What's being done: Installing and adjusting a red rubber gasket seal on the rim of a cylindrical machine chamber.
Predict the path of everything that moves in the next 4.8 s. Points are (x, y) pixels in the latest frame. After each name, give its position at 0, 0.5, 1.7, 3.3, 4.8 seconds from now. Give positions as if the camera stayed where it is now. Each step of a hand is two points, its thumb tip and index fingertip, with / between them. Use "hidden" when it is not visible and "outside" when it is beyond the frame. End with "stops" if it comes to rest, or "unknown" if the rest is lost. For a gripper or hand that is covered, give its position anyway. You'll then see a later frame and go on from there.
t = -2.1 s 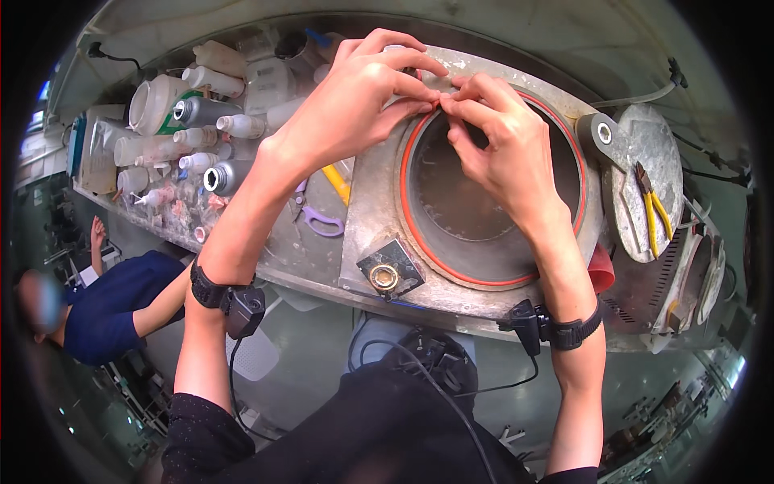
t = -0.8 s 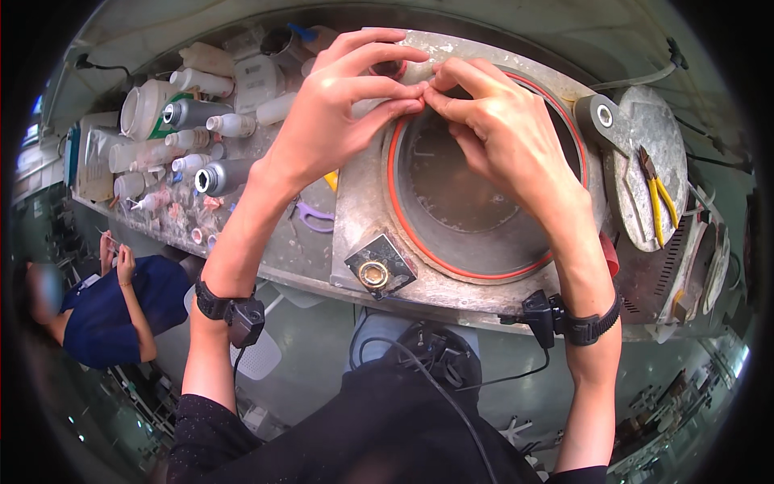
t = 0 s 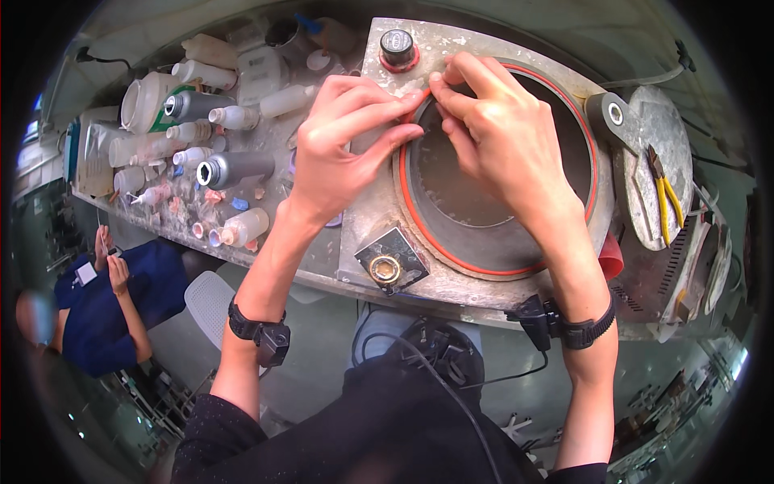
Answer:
left hand: (413, 136)/(427, 99) (407, 135)/(416, 99) (414, 137)/(423, 102) (409, 121)/(416, 88) (408, 134)/(419, 101)
right hand: (451, 118)/(446, 90) (451, 120)/(445, 86) (445, 109)/(435, 83) (446, 116)/(438, 98) (431, 116)/(421, 88)

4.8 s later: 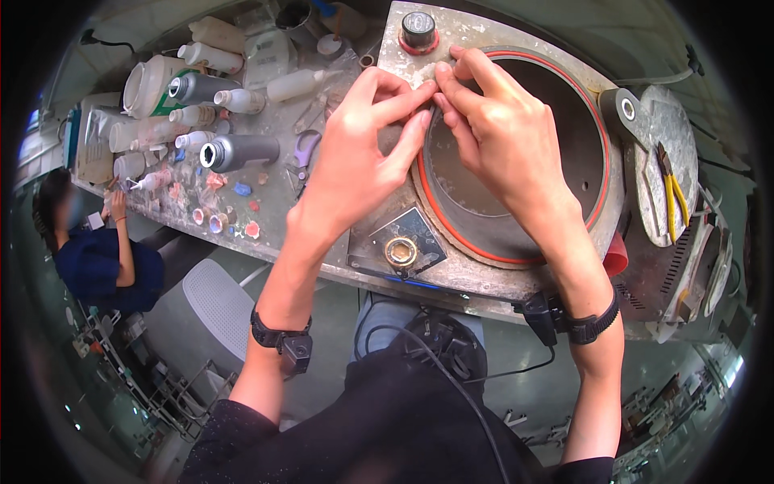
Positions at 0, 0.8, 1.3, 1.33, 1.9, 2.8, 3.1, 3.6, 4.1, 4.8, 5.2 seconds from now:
left hand: (421, 117)/(433, 84) (410, 136)/(419, 100) (416, 146)/(432, 109) (418, 147)/(433, 110) (420, 136)/(430, 107) (418, 130)/(429, 104) (413, 129)/(429, 106) (406, 137)/(422, 115) (411, 129)/(424, 110) (411, 126)/(422, 113) (413, 146)/(429, 114)
right hand: (445, 100)/(435, 72) (442, 97)/(439, 68) (439, 98)/(442, 76) (439, 98)/(441, 76) (435, 91)/(440, 78) (450, 114)/(444, 84) (462, 172)/(455, 135) (450, 249)/(457, 236) (455, 247)/(465, 237) (442, 218)/(442, 202) (428, 210)/(433, 196)

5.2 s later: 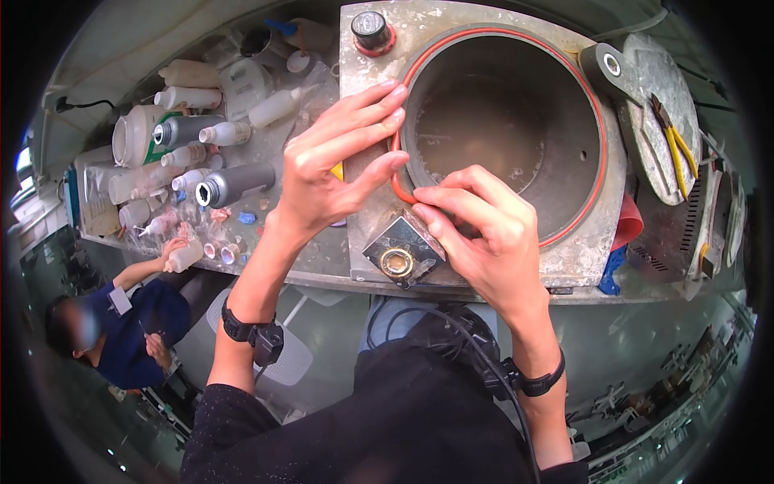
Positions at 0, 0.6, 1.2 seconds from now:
left hand: (398, 149)/(406, 114) (395, 139)/(408, 108) (405, 167)/(413, 111)

